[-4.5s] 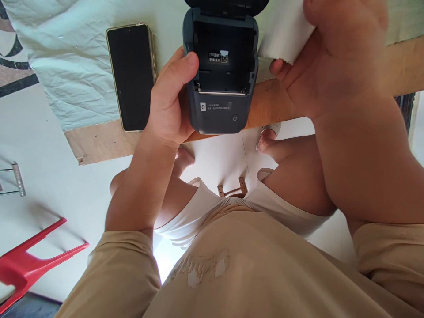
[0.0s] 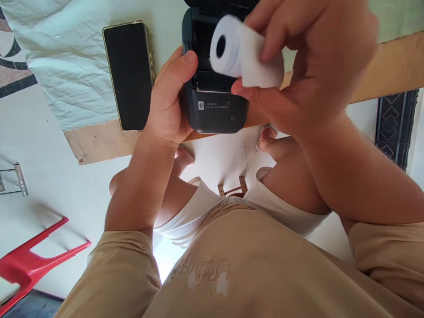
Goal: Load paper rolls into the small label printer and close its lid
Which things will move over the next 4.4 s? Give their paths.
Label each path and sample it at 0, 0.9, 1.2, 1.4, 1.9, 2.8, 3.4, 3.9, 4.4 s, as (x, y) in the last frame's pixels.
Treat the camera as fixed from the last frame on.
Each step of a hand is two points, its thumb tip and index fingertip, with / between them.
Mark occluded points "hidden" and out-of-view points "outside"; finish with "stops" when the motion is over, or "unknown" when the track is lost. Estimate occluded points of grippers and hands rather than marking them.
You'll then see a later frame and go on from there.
dark label printer: (217, 71) (218, 73) (219, 73) (219, 71) (219, 72) (219, 73) (218, 71) (225, 77) (224, 76)
white paper roll: hidden (239, 67) (232, 71) (232, 72) (231, 77) (231, 78) (225, 71) (230, 65) (229, 65)
left hand: (196, 46)/(211, 56) (197, 51)/(208, 59) (197, 51)/(205, 64) (198, 51)/(207, 66) (198, 52)/(208, 68) (198, 54)/(205, 70) (197, 52)/(207, 63) (204, 59)/(214, 63) (204, 55)/(213, 67)

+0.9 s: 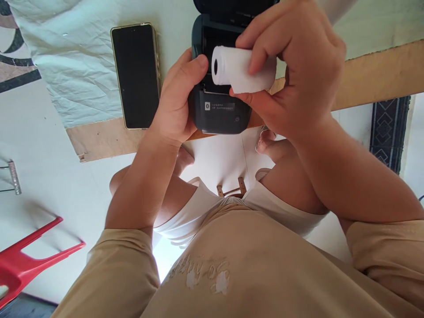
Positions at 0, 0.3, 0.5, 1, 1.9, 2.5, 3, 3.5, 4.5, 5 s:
white paper roll: (244, 69) (238, 73) (237, 74) (236, 79) (236, 79) (230, 73) (235, 68) (234, 67) (233, 75) (231, 67)
left hand: (205, 53)/(214, 61) (204, 53)/(212, 65) (205, 54)/(213, 67) (205, 54)/(214, 70) (205, 56)/(211, 71) (205, 54)/(214, 64) (211, 60)/(221, 65) (212, 57)/(220, 68) (212, 59)/(219, 68) (206, 52)/(217, 56)
right hand: (245, 88)/(255, 70) (239, 95)/(248, 77) (242, 90)/(247, 74) (239, 97)/(243, 76) (241, 96)/(243, 76) (245, 87)/(239, 76) (243, 84)/(237, 61) (248, 77)/(240, 36) (242, 85)/(237, 66) (267, 54)/(254, 47)

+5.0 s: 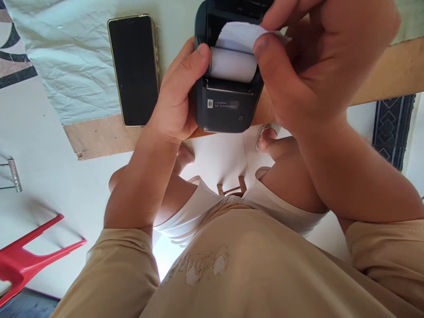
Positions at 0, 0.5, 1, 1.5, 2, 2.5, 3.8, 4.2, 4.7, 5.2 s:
left hand: (207, 46)/(219, 50) (208, 49)/(218, 50) (219, 72)/(222, 55) (225, 75)/(221, 54) (223, 75)/(220, 54) (224, 74)/(223, 58) (219, 69)/(223, 57) (221, 69)/(225, 56) (219, 70)/(223, 58) (218, 71)/(225, 58)
right hand: (272, 47)/(258, 41) (248, 95)/(234, 95) (243, 94)/(233, 92) (243, 97)/(232, 96) (241, 98)/(231, 95) (243, 97)/(232, 93) (242, 99)/(231, 96) stops

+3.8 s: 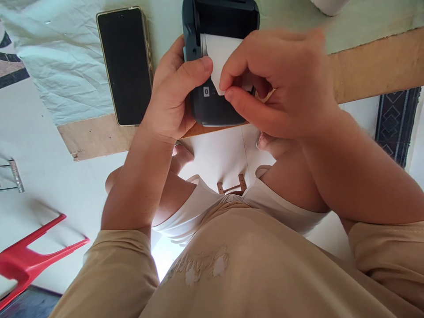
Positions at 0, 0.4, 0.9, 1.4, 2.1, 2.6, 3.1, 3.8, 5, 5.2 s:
white paper roll: (224, 55) (224, 55) (224, 55) (223, 55) (223, 45) (225, 44) (224, 44) (224, 42) (222, 40) (223, 33)
left hand: (212, 61)/(215, 48) (214, 62)/(217, 46) (212, 63)/(215, 49) (211, 64)/(218, 49) (212, 65)/(224, 45) (212, 68)/(217, 41) (211, 67)/(219, 40) (212, 67)/(218, 43) (218, 78)/(192, 5) (218, 82)/(196, 6)
right hand: (238, 94)/(226, 91) (236, 97)/(229, 90) (238, 95)/(227, 89) (238, 97)/(227, 91) (257, 68)/(243, 51) unknown

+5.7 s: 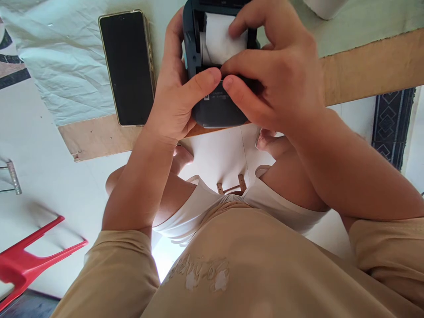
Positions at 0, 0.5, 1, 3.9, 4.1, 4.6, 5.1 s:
white paper roll: (225, 40) (225, 45) (225, 61) (230, 55) (230, 55) (228, 66) (228, 75)
left hand: (222, 79)/(205, 16) (221, 79)/(207, 14) (201, 56)/(206, 15) (218, 68)/(214, 8) (213, 65)/(212, 11) (205, 62)/(199, 3) (202, 54)/(205, 4)
right hand: (234, 85)/(226, 77) (240, 78)/(228, 58) (241, 96)/(231, 88) (265, 46)/(253, 23) (262, 48)/(244, 43) (278, 54)/(257, 74) (292, 47)/(278, 81)

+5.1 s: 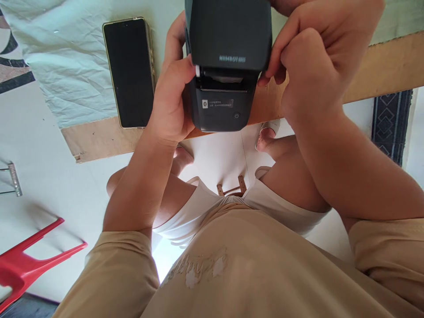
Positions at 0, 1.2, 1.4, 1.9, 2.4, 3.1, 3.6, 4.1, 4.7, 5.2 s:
white paper roll: (227, 79) hidden hidden hidden (228, 56) (228, 53) (227, 56) stops
left hand: (202, 59)/(204, 13) (192, 69)/(195, 9) (193, 70)/(196, 10) (184, 57)/(198, 9) (198, 61)/(207, 15) (195, 61)/(220, 18) (195, 63)/(214, 9) (201, 63)/(215, 10) (199, 59)/(217, 17) (200, 67)/(214, 18)
right hand: (287, 52)/(275, 84) (258, 61)/(243, 45) (241, 82)/(236, 34) (243, 79)/(243, 22) unknown

